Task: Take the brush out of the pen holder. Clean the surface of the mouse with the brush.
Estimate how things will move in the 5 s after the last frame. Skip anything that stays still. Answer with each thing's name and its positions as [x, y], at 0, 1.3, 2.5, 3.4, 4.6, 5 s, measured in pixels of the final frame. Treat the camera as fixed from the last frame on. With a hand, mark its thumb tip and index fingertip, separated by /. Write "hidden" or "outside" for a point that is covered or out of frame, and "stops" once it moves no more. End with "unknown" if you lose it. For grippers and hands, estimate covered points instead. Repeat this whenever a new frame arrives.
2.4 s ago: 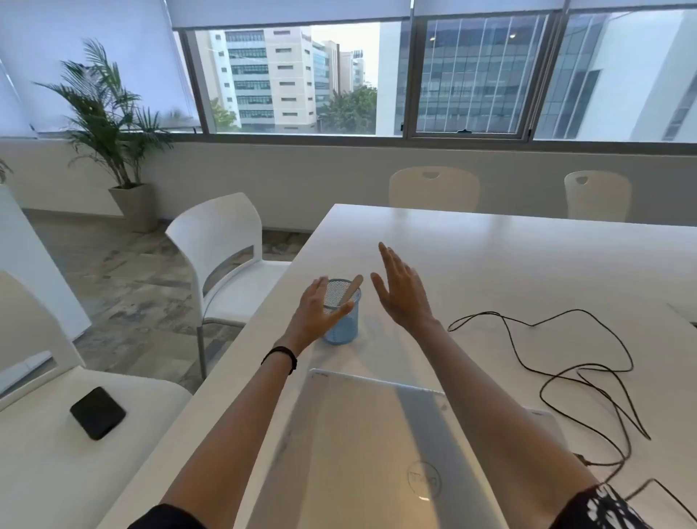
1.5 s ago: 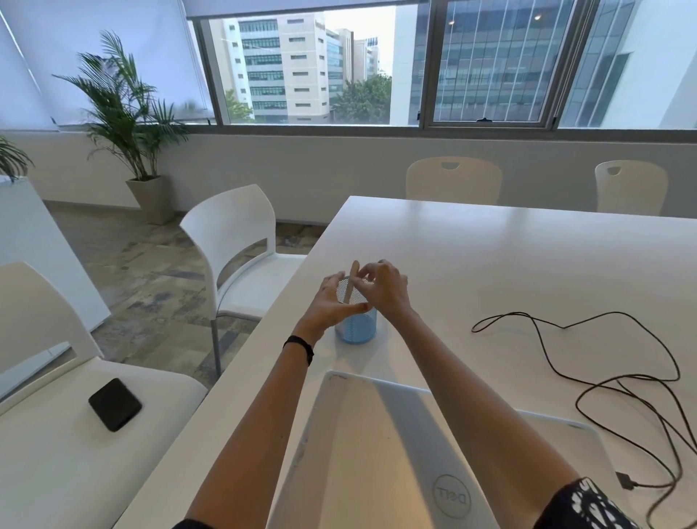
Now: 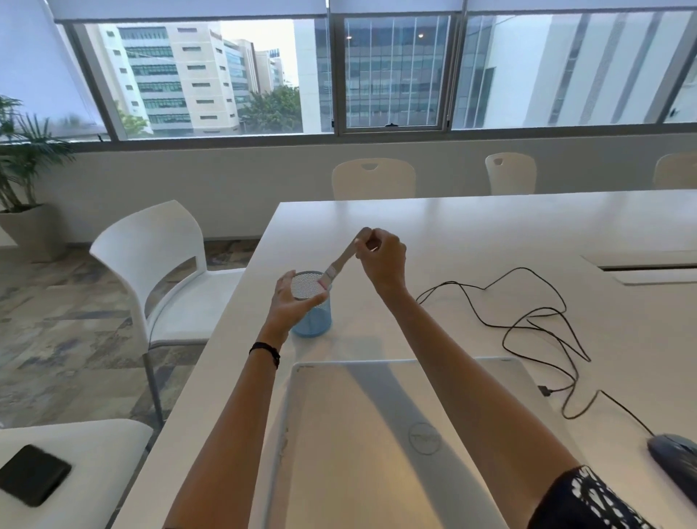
wooden brush with pink-tipped bristles: [343, 259] outside outside outside outside outside
black wired computer mouse: [677, 461] [677, 461] [677, 461] [692, 489] outside outside
left hand: [327, 292]/[294, 270] [605, 388]/[567, 332] [664, 483]/outside [669, 484]/outside outside outside
right hand: [361, 242]/[362, 249] outside outside outside outside outside

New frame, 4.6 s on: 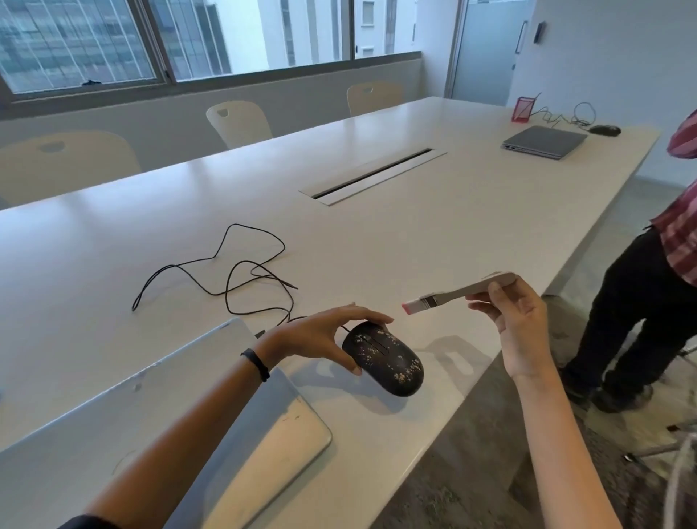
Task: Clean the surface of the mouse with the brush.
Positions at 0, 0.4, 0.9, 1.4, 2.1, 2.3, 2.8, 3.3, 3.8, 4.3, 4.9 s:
wooden brush with pink-tipped bristles: [457, 293] [495, 312] [520, 324] [508, 332] [516, 341] [514, 338] [516, 337] [521, 337] [525, 340] [526, 335] [521, 343]
black wired computer mouse: [383, 358] [418, 356] [442, 374] [443, 385] [447, 386] [447, 385] [453, 384] stops
left hand: [365, 367]/[391, 319] [402, 369]/[418, 313] [422, 389]/[441, 332] [421, 397]/[440, 343] [426, 399]/[447, 344] [426, 398]/[447, 343] [430, 396]/[454, 343] [435, 391]/[458, 345] [433, 390]/[453, 342] [432, 391]/[452, 340] [436, 395]/[457, 340]
right hand: [490, 284]/[483, 277] [530, 292]/[520, 289] [544, 296]/[548, 304] [531, 308]/[532, 314] [537, 313]/[531, 312] [534, 311]/[533, 312] [535, 310]/[538, 312] [540, 308]/[540, 310] [541, 305]/[539, 305] [551, 305]/[543, 305] [546, 313]/[531, 310]

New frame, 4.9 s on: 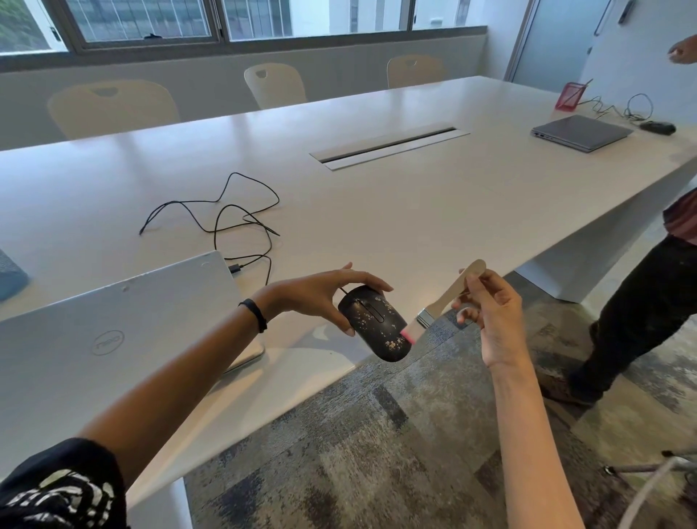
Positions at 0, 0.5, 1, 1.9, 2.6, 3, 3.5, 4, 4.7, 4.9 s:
wooden brush with pink-tipped bristles: [443, 301] [444, 298] [441, 305] [433, 310] [440, 290] [424, 304] [442, 288] [440, 290] [443, 314] [443, 313]
right hand: [468, 276]/[461, 273] [469, 274]/[463, 270] [467, 276]/[459, 273] [457, 276]/[450, 270] [467, 266]/[463, 267] [446, 275]/[441, 270] [471, 264]/[467, 263] [470, 271]/[466, 269] [471, 287]/[467, 278] [470, 288]/[467, 279]

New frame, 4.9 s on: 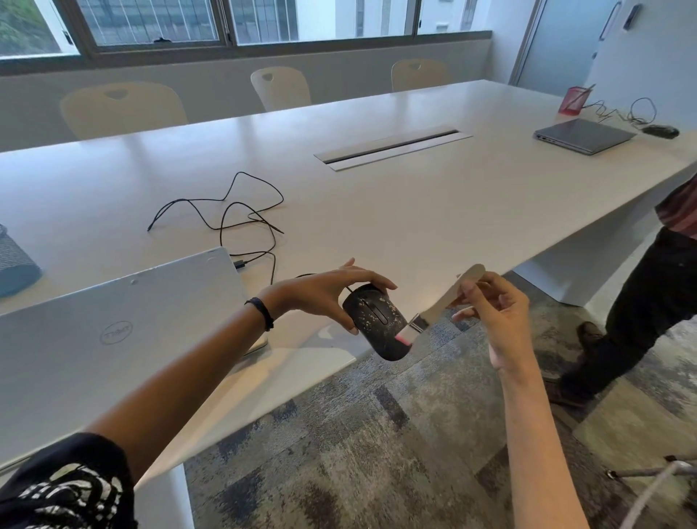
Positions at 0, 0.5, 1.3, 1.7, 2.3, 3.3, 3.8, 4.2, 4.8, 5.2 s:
wooden brush with pink-tipped bristles: [440, 305] [439, 312] [453, 294] [440, 300] [445, 291] [443, 279] [413, 280] [434, 284] [433, 282] [438, 285]
right hand: [466, 282]/[464, 273] [466, 286]/[464, 279] [479, 276]/[479, 274] [468, 277]/[465, 277] [473, 277]/[472, 275] [472, 276]/[473, 266] [437, 280]/[435, 270] [454, 284]/[452, 274] [457, 281]/[455, 272] [463, 284]/[460, 274]

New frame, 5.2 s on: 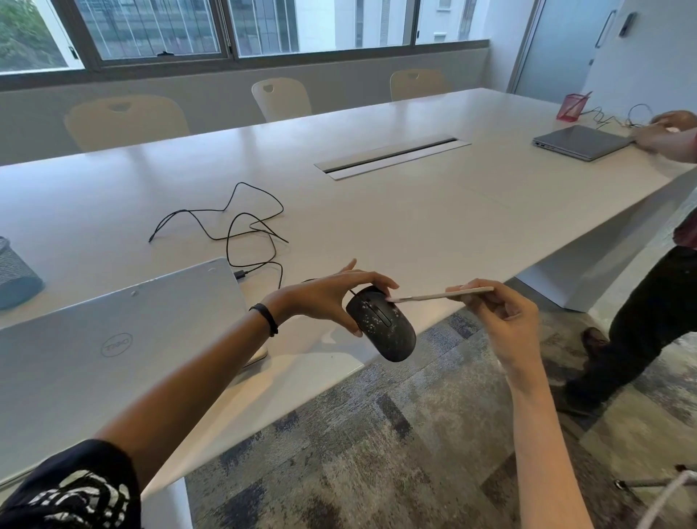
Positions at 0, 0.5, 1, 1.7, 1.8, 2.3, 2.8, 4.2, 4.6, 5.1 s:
wooden brush with pink-tipped bristles: [438, 296] [441, 300] [447, 299] [450, 307] [450, 312] [448, 322] [435, 326] [431, 344] [422, 338] [423, 350]
black wired computer mouse: [382, 324] [380, 325] [380, 327] [375, 330] [376, 330] [374, 337] [366, 347] [365, 353] stops
left hand: [367, 332]/[396, 287] [366, 334]/[392, 299] [366, 336]/[391, 299] [361, 339]/[387, 302] [361, 340]/[387, 304] [361, 346]/[387, 311] [348, 355]/[378, 321] stops
right hand: [463, 294]/[459, 284] [467, 297]/[462, 287] [475, 293]/[471, 286] [476, 306]/[476, 291] [477, 307]/[477, 294] [475, 318]/[474, 303] [459, 322]/[461, 308] [449, 332]/[444, 321] [439, 323]/[436, 315] [435, 326]/[429, 319]

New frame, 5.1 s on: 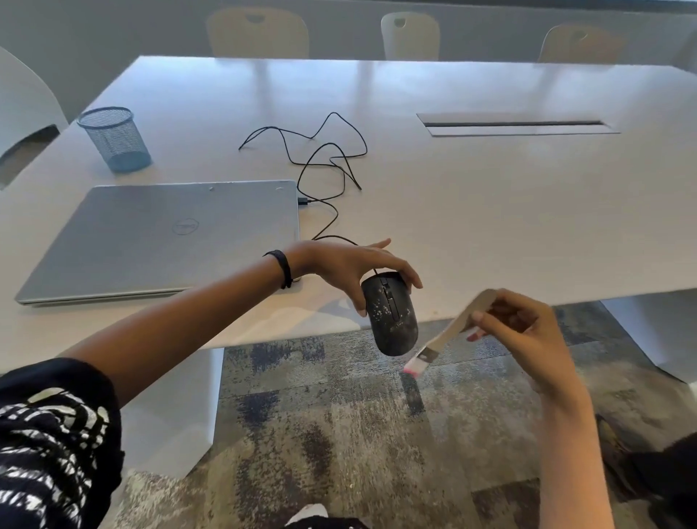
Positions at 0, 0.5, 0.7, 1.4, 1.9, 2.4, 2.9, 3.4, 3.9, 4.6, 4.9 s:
wooden brush with pink-tipped bristles: [450, 332] [471, 294] [470, 303] [462, 319] [466, 330] [473, 329] [490, 300] [479, 311] [469, 322] [440, 282] [419, 288]
black wired computer mouse: [390, 313] [394, 317] [396, 315] [398, 312] [400, 308] [398, 303] [399, 303] [399, 304] [399, 302] [398, 305] [400, 308]
right hand: [474, 313]/[469, 302] [500, 290]/[501, 282] [499, 302]/[501, 291] [490, 316]/[492, 299] [492, 328]/[488, 310] [505, 327]/[502, 314] [512, 300]/[516, 291] [501, 309]/[503, 298] [502, 317]/[502, 303] [466, 290]/[463, 274] [442, 296]/[439, 281]

